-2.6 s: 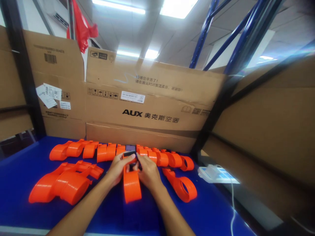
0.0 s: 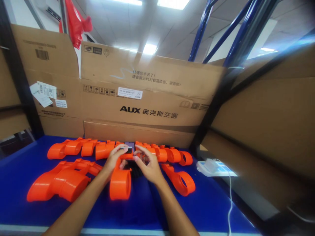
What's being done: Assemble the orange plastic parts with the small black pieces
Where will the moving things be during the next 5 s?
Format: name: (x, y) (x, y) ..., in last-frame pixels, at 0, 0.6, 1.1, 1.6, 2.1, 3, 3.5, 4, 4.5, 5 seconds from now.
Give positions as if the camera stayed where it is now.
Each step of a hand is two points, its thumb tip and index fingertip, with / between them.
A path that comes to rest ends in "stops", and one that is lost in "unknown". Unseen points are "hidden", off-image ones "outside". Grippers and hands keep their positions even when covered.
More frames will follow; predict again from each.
orange plastic tape dispenser frame: (121, 180) (116, 170) (120, 174) (123, 179) (127, 184) (104, 164) (103, 164) (122, 156) (146, 162) (161, 180)
small black roller: (129, 150) (142, 150) hidden hidden hidden hidden hidden hidden hidden hidden
small metal pin: hidden hidden hidden hidden (139, 152) (141, 153) (122, 164) hidden hidden hidden
right hand: (135, 157)/(135, 145) (142, 152)/(141, 147) (146, 163)/(147, 162) (147, 160)/(145, 162) (141, 154)/(141, 152) (145, 153)/(145, 154) (129, 160)/(126, 161) (130, 165)/(129, 149) (153, 163)/(152, 156) (161, 169)/(165, 171)

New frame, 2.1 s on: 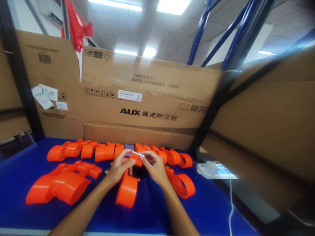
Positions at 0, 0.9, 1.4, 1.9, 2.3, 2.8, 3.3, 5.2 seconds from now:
orange plastic tape dispenser frame: (127, 187) (103, 166) (102, 167) (122, 158) (146, 164) (161, 183) (163, 184) (178, 193)
orange plastic tape dispenser frame: (183, 184) (183, 184) (183, 184) (183, 184) (183, 184) (182, 187) (182, 189) (123, 170)
small metal pin: (138, 154) (141, 155) (121, 167) hidden hidden hidden hidden hidden
left hand: (135, 160)/(134, 151) (109, 140)/(113, 144) (106, 141)/(110, 147) (114, 143)/(111, 140) (121, 146)/(123, 146) (126, 149)/(125, 148) (127, 150)/(126, 149) (121, 146)/(127, 150)
right hand: (141, 156)/(140, 154) (144, 155)/(144, 156) (128, 163)/(126, 163) (129, 167)/(129, 151) (152, 165)/(152, 158) (160, 171)/(165, 173) (172, 170)/(179, 172) (175, 178)/(172, 177)

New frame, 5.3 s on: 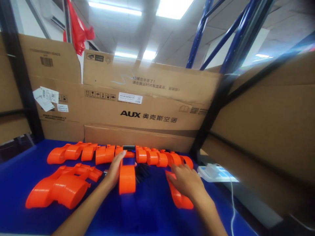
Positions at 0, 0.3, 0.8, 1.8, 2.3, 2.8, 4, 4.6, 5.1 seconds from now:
orange plastic tape dispenser frame: (127, 176) (128, 181) (134, 181) (128, 179) (126, 179) (123, 179) (127, 190) (132, 188) (127, 188)
small black roller: (129, 147) (132, 150) (133, 151) hidden hidden (127, 149) (129, 155) stops
small blue plastic guard: hidden hidden hidden hidden hidden (135, 152) hidden (135, 158) (140, 157)
left hand: (126, 151)/(130, 152) (128, 154)/(129, 154) (132, 156)/(130, 150) unknown
right hand: (168, 170)/(169, 167) (140, 161)/(139, 163) (140, 161)/(139, 163) (137, 162)/(137, 163) (136, 168)/(133, 170) (136, 161)/(133, 162) (136, 163)/(133, 154) (137, 167)/(135, 152) (137, 166)/(135, 154)

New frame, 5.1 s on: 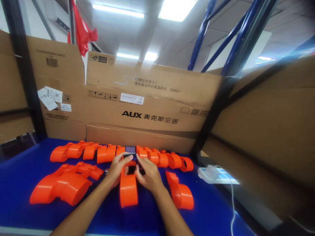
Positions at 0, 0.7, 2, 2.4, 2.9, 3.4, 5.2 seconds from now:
orange plastic tape dispenser frame: (128, 187) (121, 186) (126, 191) (123, 183) (122, 183) (124, 189) hidden
small black roller: (129, 156) (129, 156) (138, 163) (140, 154) hidden hidden hidden
small metal pin: hidden hidden hidden hidden hidden (132, 155) (123, 168)
small blue plastic guard: (141, 157) (148, 158) hidden hidden hidden hidden hidden
left hand: (133, 156)/(133, 157) (126, 151)/(130, 155) (132, 155)/(135, 156) (126, 150)/(129, 152) (126, 150)/(129, 154) (131, 154)/(132, 152) unknown
right hand: (138, 166)/(136, 154) (147, 156)/(144, 159) (136, 163)/(133, 155) (143, 157)/(141, 152) (147, 167)/(147, 166) (139, 160)/(138, 155) (129, 166)/(127, 166)

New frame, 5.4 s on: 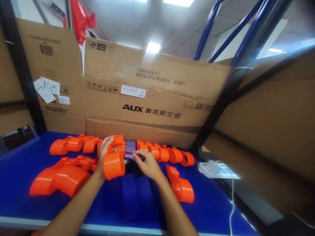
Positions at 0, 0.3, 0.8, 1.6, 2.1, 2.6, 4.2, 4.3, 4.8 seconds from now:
orange plastic tape dispenser frame: (114, 162) (125, 155) (130, 146) (129, 151) (155, 158) (171, 181) (177, 181) stops
orange plastic tape dispenser frame: (175, 155) (175, 155) (175, 155) (175, 154) (177, 154) (184, 137) hidden (136, 158) (132, 169)
left hand: (114, 137)/(115, 139) (119, 139)/(113, 136) (137, 156)/(125, 136) (130, 149)/(124, 137) (159, 175)/(157, 148) (177, 196)/(169, 181) unknown
right hand: (133, 155)/(131, 155) (129, 168)/(131, 147) (135, 161)/(134, 149) (170, 150)/(173, 144) (176, 149)/(177, 146) (185, 134)/(189, 131) (156, 144)/(152, 148) (155, 145)/(151, 148) (141, 151)/(141, 150)

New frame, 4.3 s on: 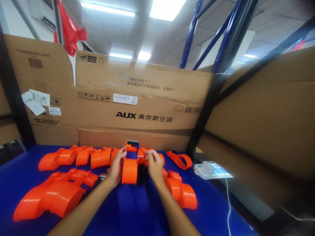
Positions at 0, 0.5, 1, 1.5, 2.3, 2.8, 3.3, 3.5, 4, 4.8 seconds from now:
orange plastic tape dispenser frame: (130, 167) (126, 179) (130, 182) (131, 180) (124, 181) (120, 182) (123, 184) (123, 183) (124, 184) (130, 192)
left hand: (127, 152)/(130, 147) (126, 153)/(127, 154) stops
right hand: (149, 151)/(145, 155) (136, 158)/(135, 158) (136, 161)/(136, 166) (137, 161)/(135, 164) (140, 171)/(138, 172) (140, 170)/(138, 173) (136, 169)/(133, 173) (135, 170)/(133, 174) (137, 162)/(134, 157) (138, 164)/(136, 153)

